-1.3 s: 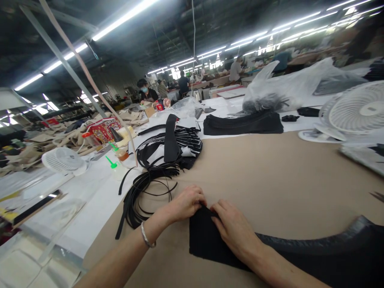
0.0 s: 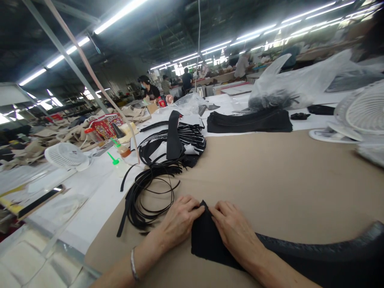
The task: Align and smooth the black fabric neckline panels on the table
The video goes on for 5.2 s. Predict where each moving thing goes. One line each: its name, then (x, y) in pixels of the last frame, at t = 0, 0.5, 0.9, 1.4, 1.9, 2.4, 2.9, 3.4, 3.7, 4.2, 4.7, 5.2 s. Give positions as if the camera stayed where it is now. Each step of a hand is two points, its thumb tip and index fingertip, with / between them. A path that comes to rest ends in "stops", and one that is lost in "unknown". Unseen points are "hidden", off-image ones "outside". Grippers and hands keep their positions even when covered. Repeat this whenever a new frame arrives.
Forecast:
black fabric neckline panel: (294, 264) (292, 264) (291, 264) (296, 265) (302, 264) (302, 264) (303, 264) (306, 267) (321, 266) (317, 271) (318, 271) (318, 275)
left hand: (197, 213)/(207, 209) (195, 214)/(208, 209) (193, 215)/(205, 211) (191, 217)/(205, 212) (210, 218)/(220, 216) (213, 215)/(224, 222) (214, 222)/(224, 222) (205, 231)/(223, 223) (224, 230)/(230, 219) (236, 240)/(245, 237) (238, 236)/(251, 245) (228, 260)/(247, 244)
right hand: (217, 217)/(209, 214) (220, 219)/(207, 211) (220, 221)/(204, 206) (218, 222)/(204, 200) (226, 226)/(222, 220) (232, 225)/(225, 223) (234, 227)/(224, 227) (237, 235)/(223, 229) (248, 238)/(238, 223) (257, 246)/(256, 241) (262, 246)/(257, 249) (264, 249)/(259, 247)

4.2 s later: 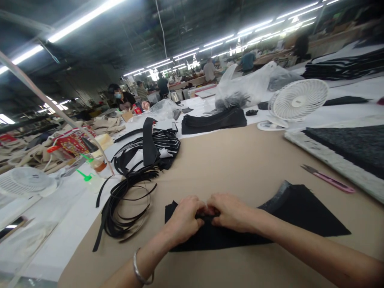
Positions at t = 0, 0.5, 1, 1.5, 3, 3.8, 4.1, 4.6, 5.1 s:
black fabric neckline panel: (252, 227) (253, 227) (253, 230) (251, 237) (242, 244) (248, 240) (253, 242) (250, 243) (243, 243)
left hand: (200, 222)/(207, 218) (201, 218)/(212, 222) (195, 240)/(208, 223) (215, 229)/(222, 220) (212, 253)/(226, 232) (235, 231)/(249, 229) (239, 232)/(244, 226) (242, 232)/(252, 235) (241, 253)/(252, 230)
right hand: (216, 222)/(215, 219) (219, 221)/(215, 225) (220, 223)/(218, 223) (230, 227)/(227, 221) (241, 234)/(232, 235) (260, 226)/(254, 227) (260, 231)/(253, 224) (260, 229)/(256, 229) (267, 229)/(265, 233)

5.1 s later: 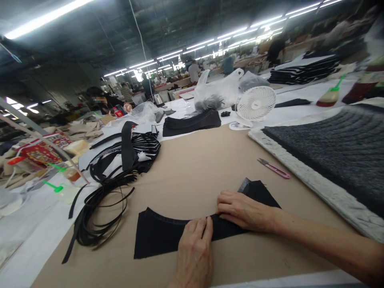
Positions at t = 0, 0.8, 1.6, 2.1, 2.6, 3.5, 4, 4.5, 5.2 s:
black fabric neckline panel: (203, 230) (213, 227) (202, 229) (210, 227) (217, 225) (214, 226) (214, 225) (214, 223) (222, 223)
left hand: (202, 239)/(212, 218) (210, 219)/(223, 216) (218, 219)/(228, 210) (221, 217)/(234, 211) (229, 215)/(239, 209) (236, 213)/(247, 207) (234, 222)/(243, 204) (243, 213)/(250, 204) (251, 206)/(261, 203)
right hand: (221, 215)/(221, 219) (225, 210)/(225, 213) (232, 216)/(229, 207) (242, 212)/(235, 204) (247, 207)/(243, 208) (254, 205)/(252, 203) (260, 204)/(258, 207) (262, 203)/(255, 195) (270, 197)/(265, 196)

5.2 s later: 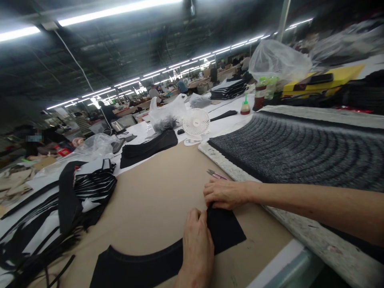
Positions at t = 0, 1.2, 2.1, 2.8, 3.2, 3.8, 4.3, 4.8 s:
black fabric neckline panel: (174, 261) (173, 260) (171, 260) (170, 264) (163, 269) (162, 270) (163, 271) (166, 269)
left hand: (200, 226)/(210, 217) (202, 226)/(209, 207) (206, 226)/(211, 207) (199, 238)/(204, 217) (189, 247)/(201, 230) (193, 251)/(202, 228) (191, 250)/(199, 229) (168, 257)/(180, 240)
right hand: (215, 209)/(211, 209) (220, 201)/(212, 205) (228, 201)/(211, 203) (224, 216)/(207, 217) (222, 228)/(201, 227) (223, 229)/(202, 227) (223, 228)/(201, 226) (223, 225)/(200, 226)

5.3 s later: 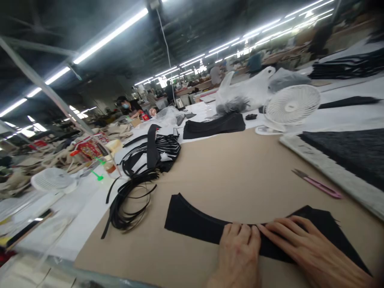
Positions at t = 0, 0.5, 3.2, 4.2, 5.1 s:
black fabric neckline panel: (249, 238) (246, 238) (196, 251) (206, 253) (209, 247)
left hand: (258, 248)/(260, 231) (229, 247)/(221, 215) (235, 254)/(245, 253) (260, 233)/(267, 239) (252, 227)/(260, 234)
right hand: (292, 244)/(258, 228) (288, 241)/(257, 228) outside/(277, 271) (294, 267)/(271, 248) (296, 267)/(275, 249)

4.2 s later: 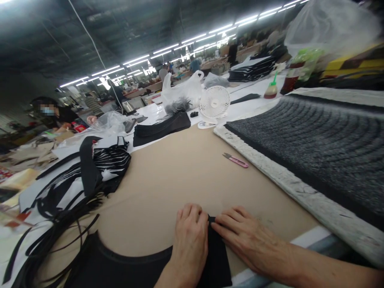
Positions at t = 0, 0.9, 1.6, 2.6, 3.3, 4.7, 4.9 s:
black fabric neckline panel: (153, 272) (153, 265) (149, 266) (150, 263) (151, 267) (155, 264) (155, 265)
left hand: (202, 220)/(209, 223) (197, 218)/(205, 220) (202, 218)/(209, 215) (195, 206)/(200, 210) (195, 234)/(206, 219) (199, 241)/(203, 216) (199, 240)/(203, 216)
right hand: (227, 237)/(211, 230) (227, 237)/(214, 229) (227, 238)/(212, 229) (231, 241)/(213, 231) (224, 222)/(213, 220) (212, 208)/(212, 215) (213, 208)/(213, 216)

